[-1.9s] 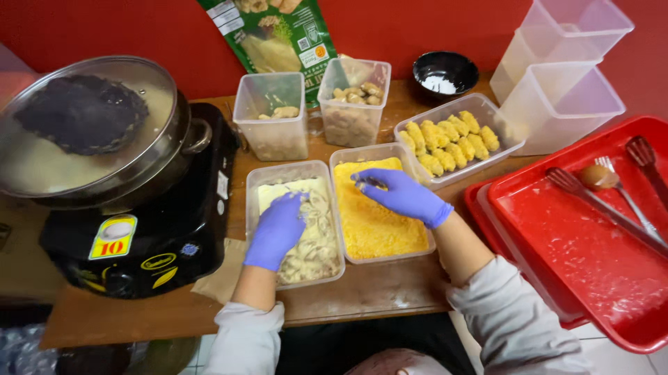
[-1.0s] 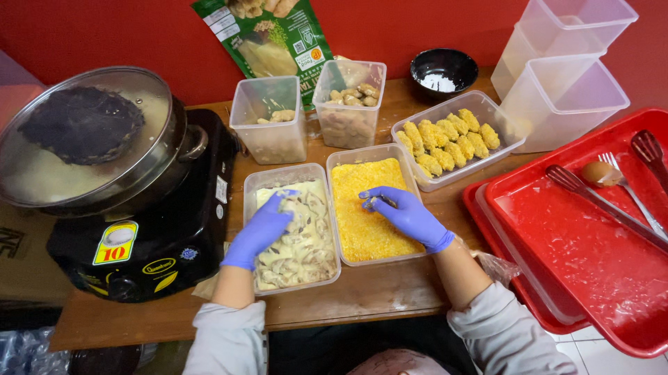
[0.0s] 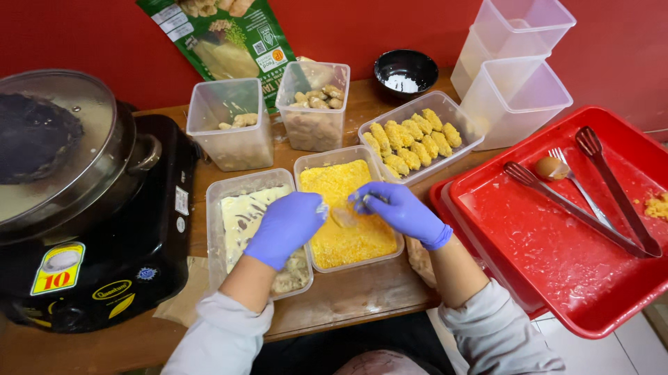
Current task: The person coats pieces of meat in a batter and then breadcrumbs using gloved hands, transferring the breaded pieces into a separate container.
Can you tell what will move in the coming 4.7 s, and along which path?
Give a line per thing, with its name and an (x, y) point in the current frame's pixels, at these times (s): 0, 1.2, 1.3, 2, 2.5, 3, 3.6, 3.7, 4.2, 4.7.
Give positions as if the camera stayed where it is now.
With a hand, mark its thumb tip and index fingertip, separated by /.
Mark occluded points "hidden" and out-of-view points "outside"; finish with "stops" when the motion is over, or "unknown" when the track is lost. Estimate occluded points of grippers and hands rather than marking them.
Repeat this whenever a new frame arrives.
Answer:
small oblong meat piece: (342, 218) hidden hidden (340, 200) (336, 218) (339, 217) (343, 216) (338, 207) (336, 222) (345, 197)
left hand: (326, 214)/(323, 206) (293, 245)/(295, 234) stops
right hand: (362, 199)/(349, 200) (337, 223)/(339, 202) (342, 226)/(338, 212) (328, 207)/(333, 194) (325, 230)/(328, 219) (328, 235)/(334, 213) (326, 194)/(339, 216) (318, 205)/(348, 215) (330, 237)/(326, 223) (326, 193)/(342, 210)

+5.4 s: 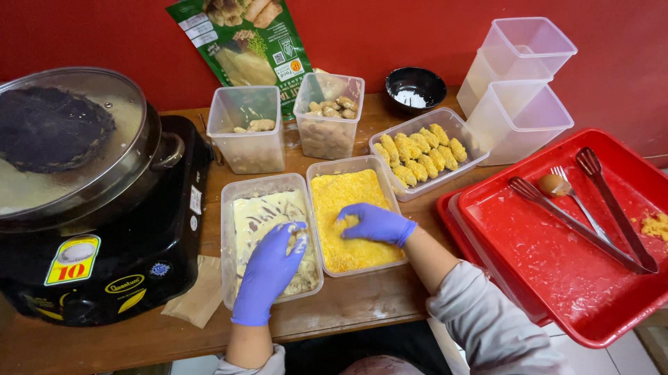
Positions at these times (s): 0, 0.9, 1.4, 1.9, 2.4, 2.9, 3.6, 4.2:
small oblong meat piece: (350, 221) (355, 218) (391, 135) hidden hidden hidden hidden hidden
small oblong meat piece: hidden hidden hidden hidden hidden hidden (286, 245) (357, 225)
left hand: (303, 239)/(305, 228) (301, 236)/(305, 225) (299, 234)/(301, 222) (296, 232)/(299, 217) (297, 208)/(305, 188) (279, 268)/(283, 253) (301, 261)/(288, 241) (322, 227)/(325, 212)
right hand: (340, 230)/(334, 218) (359, 232)/(339, 219) (383, 138)/(377, 137) (411, 132)/(413, 128) (369, 137)/(370, 128) (291, 241)/(288, 242) (355, 204)/(343, 208) (381, 238)/(371, 241)

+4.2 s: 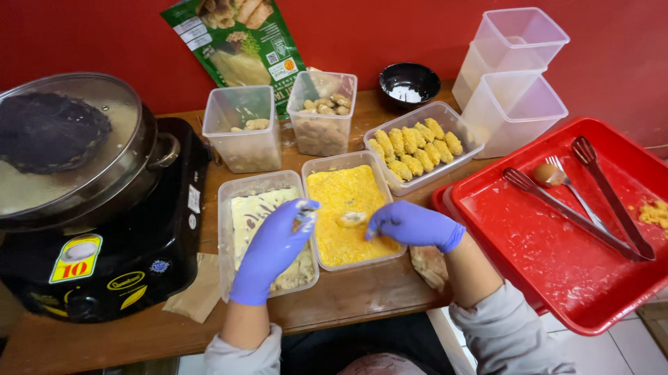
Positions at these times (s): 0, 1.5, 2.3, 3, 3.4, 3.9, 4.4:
small oblong meat piece: (352, 219) hidden (345, 225) (346, 226) (344, 226) (354, 205) (343, 215)
left hand: (316, 221)/(319, 206) (290, 237)/(300, 227) stops
right hand: (376, 231)/(367, 235) (349, 236)/(334, 211) (346, 241)/(332, 221) (341, 245)/(334, 222) (339, 245)/(334, 221) (331, 194)/(345, 210) (358, 221)/(379, 220)

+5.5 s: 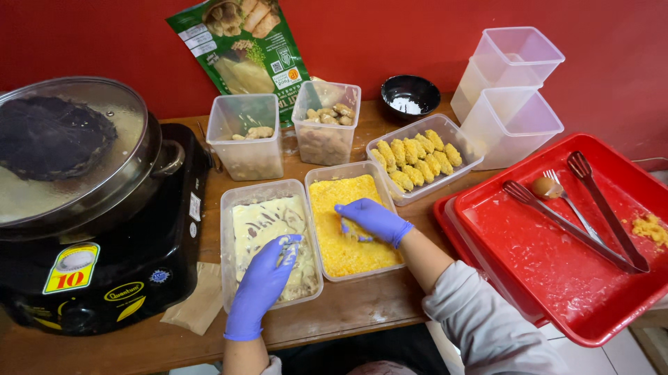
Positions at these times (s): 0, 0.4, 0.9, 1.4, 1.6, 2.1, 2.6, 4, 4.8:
small oblong meat piece: (354, 227) (350, 228) (345, 229) (360, 218) (361, 217) (351, 216) (343, 228) hidden (423, 141)
left hand: (293, 250)/(301, 240) (294, 250)/(302, 240) (295, 251)/(303, 240) (298, 251)/(306, 241) (298, 251)/(307, 241) (299, 250)/(306, 241) (298, 251)/(305, 241) (298, 250)/(304, 240) (392, 134)/(382, 129)
right hand: (333, 206)/(345, 232) (331, 208)/(343, 223) (345, 239)/(336, 226) (344, 197)/(346, 219) (347, 196)/(349, 218) (342, 199)/(342, 220) (334, 238)/(336, 223) (330, 227)/(356, 243) (424, 137)/(423, 134)

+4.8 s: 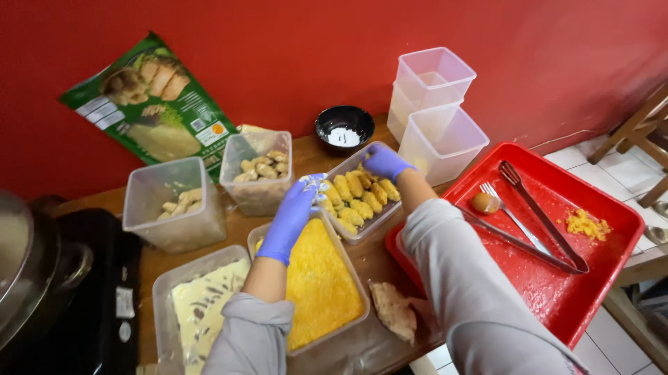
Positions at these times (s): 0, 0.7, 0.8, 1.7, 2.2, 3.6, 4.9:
small oblong meat piece: hidden hidden hidden hidden (187, 313) (242, 295) (301, 275)
left hand: (324, 179)/(316, 171) (273, 218)/(281, 205) (250, 243)/(257, 228) (226, 328)/(234, 304) (211, 308)/(186, 282) (267, 288)/(257, 278) (193, 303)/(215, 286)
right hand: (365, 164)/(363, 160) (311, 176)/(306, 169) (288, 205)/(281, 202) (288, 277)/(278, 281) (297, 267)/(285, 270) (306, 254)/(292, 256) (311, 303)/(304, 317)

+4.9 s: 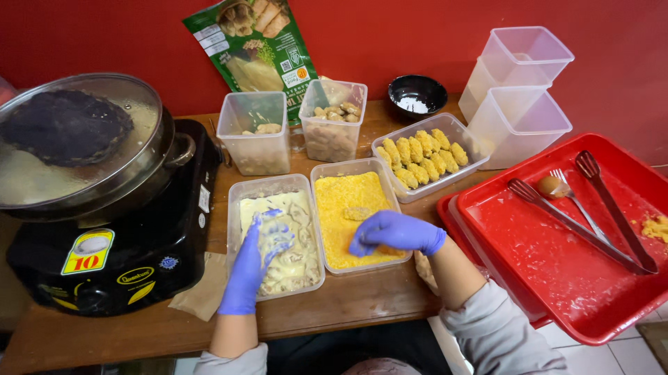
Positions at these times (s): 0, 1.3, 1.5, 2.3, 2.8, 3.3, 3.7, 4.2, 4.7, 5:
small oblong meat piece: (357, 213) (348, 224) (349, 215) (351, 212) (352, 210) (359, 212) (351, 202) (351, 211) stops
left hand: (260, 216)/(277, 210) (293, 222)/(296, 210) (292, 222)/(295, 212) (295, 223)/(297, 214) stops
right hand: (361, 239)/(352, 250) (350, 240)/(340, 217) (345, 232)/(338, 215) (332, 224)/(334, 205) (335, 218)/(337, 211) (346, 195)/(347, 206) (341, 203)/(343, 194) (334, 221)/(334, 215) (347, 184)/(342, 198) (339, 209)/(342, 205)

